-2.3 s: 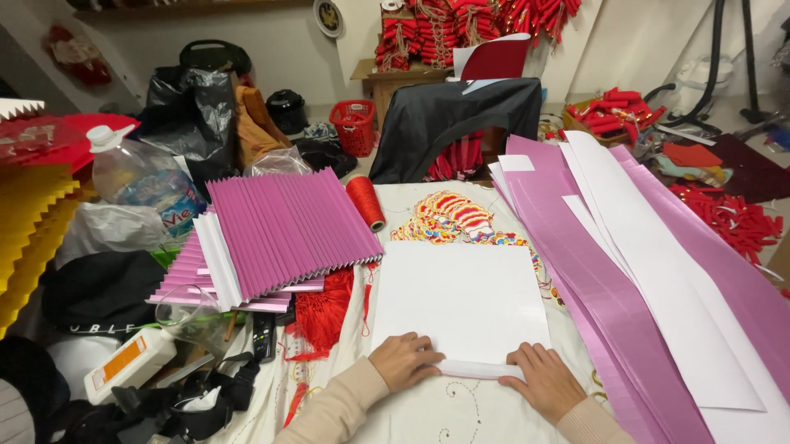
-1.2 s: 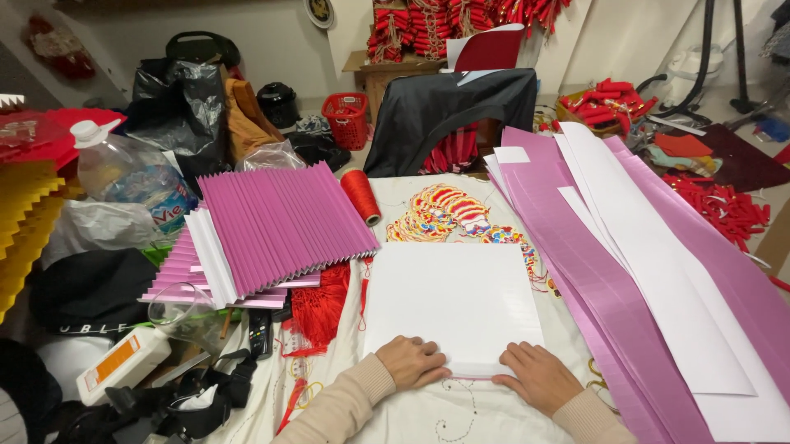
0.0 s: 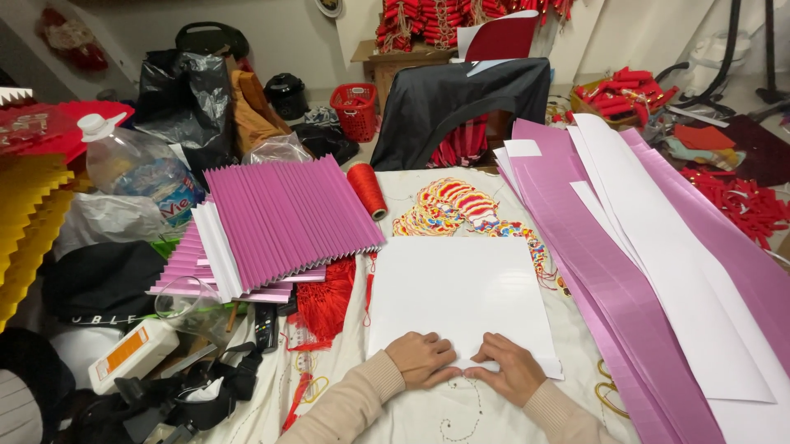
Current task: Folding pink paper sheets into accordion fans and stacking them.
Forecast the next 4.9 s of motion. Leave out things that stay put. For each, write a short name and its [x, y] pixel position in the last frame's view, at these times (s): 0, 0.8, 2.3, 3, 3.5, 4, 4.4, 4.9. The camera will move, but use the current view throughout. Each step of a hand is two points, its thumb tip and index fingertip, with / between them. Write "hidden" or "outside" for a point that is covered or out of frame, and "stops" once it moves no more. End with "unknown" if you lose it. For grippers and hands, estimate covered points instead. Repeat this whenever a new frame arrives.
partly pleated pink paper sheet with white back: [459, 308] [462, 308] [457, 303] [477, 285] [479, 305] [465, 278] [452, 287] [492, 309]
left hand: [459, 372]/[444, 360] [425, 376]/[402, 361] [457, 349]/[454, 337] [471, 306]/[474, 294] [469, 318]/[481, 299] [462, 280]/[454, 263] [451, 297]/[424, 287] [475, 310]/[479, 303]
right hand: [464, 373]/[480, 367] [465, 376]/[479, 366] [464, 356]/[475, 355] [493, 312]/[495, 280] [492, 320]/[505, 314] [525, 282]/[528, 257] [567, 305]/[585, 289] [510, 304]/[501, 277]

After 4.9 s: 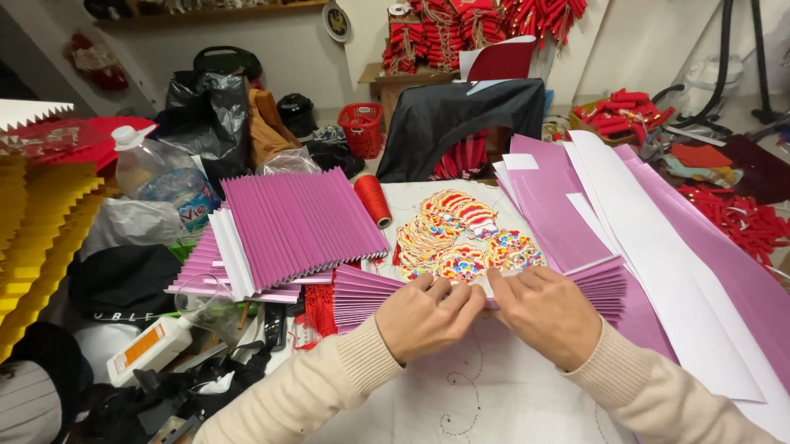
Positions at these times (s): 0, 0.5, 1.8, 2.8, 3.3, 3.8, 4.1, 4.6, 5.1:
partly pleated pink paper sheet with white back: [484, 297] [575, 278] [452, 305] [469, 272] [460, 293] [469, 305] [461, 275] [457, 192] [441, 247]
left hand: [467, 295]/[470, 290] [302, 301]/[280, 307] [426, 327]/[419, 334] [446, 288]/[440, 291] [384, 324]/[377, 301] [387, 355]/[416, 313] [450, 297]/[457, 263] [422, 245]/[437, 249] [439, 278]/[452, 277]
right hand: [501, 295]/[492, 270] [688, 322]/[662, 299] [601, 327]/[534, 288] [494, 292]/[481, 281] [513, 310]/[490, 302] [513, 321]/[491, 307] [479, 283]/[472, 273] [456, 291]/[449, 271] [471, 304]/[462, 287]

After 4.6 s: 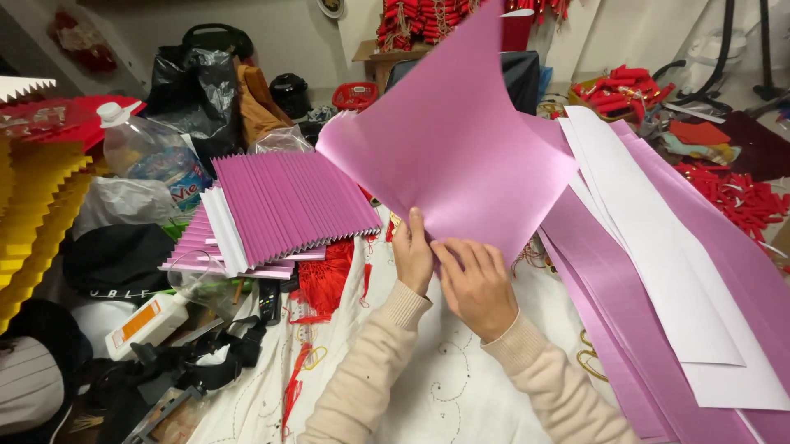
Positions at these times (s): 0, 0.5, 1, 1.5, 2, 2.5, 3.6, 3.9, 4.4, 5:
partly pleated pink paper sheet with white back: [444, 166] [430, 223] [432, 273] [440, 268] [443, 260] [439, 254] [441, 253] [443, 243] [438, 251] [438, 251]
left hand: [411, 220]/[426, 225] [429, 253]/[442, 253] [450, 308]/[466, 311] [428, 326]/[425, 310] [416, 322]/[424, 300] [414, 303]/[415, 299] [397, 298]/[407, 295] [396, 293]/[404, 284] [421, 298]/[402, 282] [423, 259]/[409, 236]
right hand: [443, 263]/[435, 243] [459, 278]/[450, 260] [466, 309]/[464, 295] [472, 322]/[464, 312] [469, 322]/[466, 310] [471, 314]/[468, 310] [472, 307]/[469, 303] [475, 285]/[472, 281] [471, 291]/[461, 286] [464, 263]/[458, 237]

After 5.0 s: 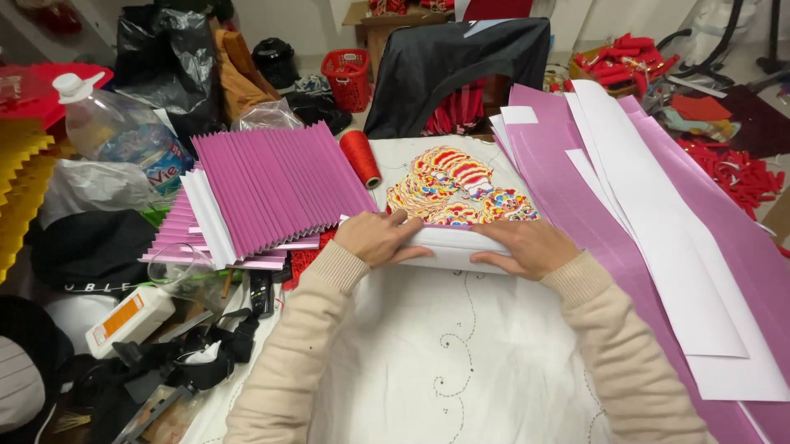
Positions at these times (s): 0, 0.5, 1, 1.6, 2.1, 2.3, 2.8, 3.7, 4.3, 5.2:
partly pleated pink paper sheet with white back: [447, 244] [451, 246] [446, 242] [448, 233] [440, 231] [446, 232] [436, 238] [439, 232] [429, 232] [418, 242]
left hand: [431, 253]/[416, 227] [430, 253]/[407, 233] [459, 263]/[457, 215] [459, 258]/[446, 245] [457, 253]/[449, 240] [464, 258]/[455, 230] [457, 254]/[453, 234] [457, 256]/[449, 241] [477, 261]/[474, 230] [488, 262]/[486, 230]
right hand: [476, 257]/[469, 228] [475, 252]/[472, 232] [464, 259]/[456, 233] [472, 262]/[473, 239] [492, 266]/[493, 237] [491, 257]/[491, 237] [511, 272]/[511, 227] [510, 259]/[510, 239] [498, 252]/[497, 243] [506, 250]/[496, 245]

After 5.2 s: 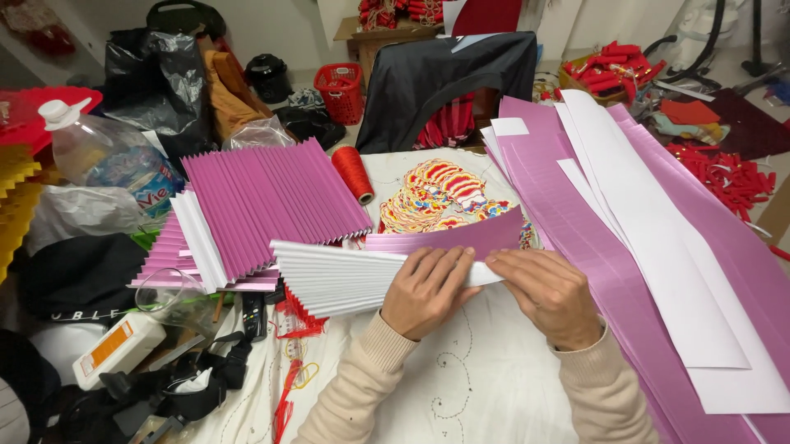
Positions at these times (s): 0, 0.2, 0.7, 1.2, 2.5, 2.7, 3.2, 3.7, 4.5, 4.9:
partly pleated pink paper sheet with white back: [407, 265] [405, 268] [407, 271] [409, 267] [419, 258] [425, 260] [433, 258] [447, 253] [453, 247] [472, 238]
left hand: [479, 284]/[475, 251] [474, 280]/[474, 262] [465, 277]/[474, 265] [484, 288]/[467, 245] [455, 273]/[455, 247] [460, 277]/[464, 262] [451, 277]/[453, 258] [453, 277]/[448, 249] [446, 264]/[448, 249] [455, 268]/[449, 228]
right hand: [496, 271]/[486, 266] [496, 276]/[482, 265] [522, 280]/[486, 267] [511, 272]/[489, 264] [496, 262]/[483, 254] [477, 274]/[464, 261] [477, 281]/[468, 259] [481, 270]/[471, 254] [472, 268]/[462, 248] [493, 257]/[480, 242]

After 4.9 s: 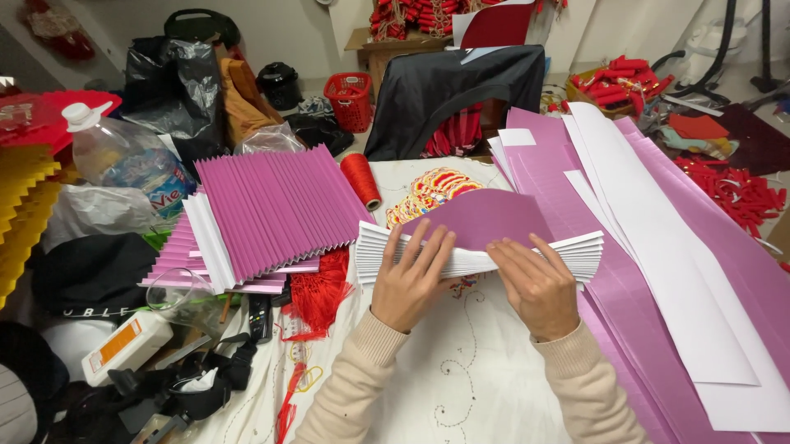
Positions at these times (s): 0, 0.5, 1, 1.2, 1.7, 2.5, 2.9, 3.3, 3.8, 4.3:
partly pleated pink paper sheet with white back: [478, 245] [477, 252] [484, 257] [485, 257] [493, 265] [495, 268] [502, 274] [495, 267] [501, 272] [492, 271]
left hand: [460, 276]/[455, 235] [458, 277]/[457, 261] [457, 277]/[451, 245] [453, 277]/[450, 252] [455, 280]/[455, 267] [452, 283]/[452, 263] [449, 291]/[448, 254] [438, 282]/[436, 261] [442, 292]/[438, 261] [427, 289]/[417, 275]
right hand: [498, 265]/[486, 250] [469, 278]/[461, 261] [484, 270]/[473, 257] [479, 276]/[472, 255] [463, 284]/[460, 270] [458, 287]/[455, 263] [462, 282]/[457, 268] [459, 286]/[455, 262] [461, 285]/[454, 270] [455, 291]/[449, 277]

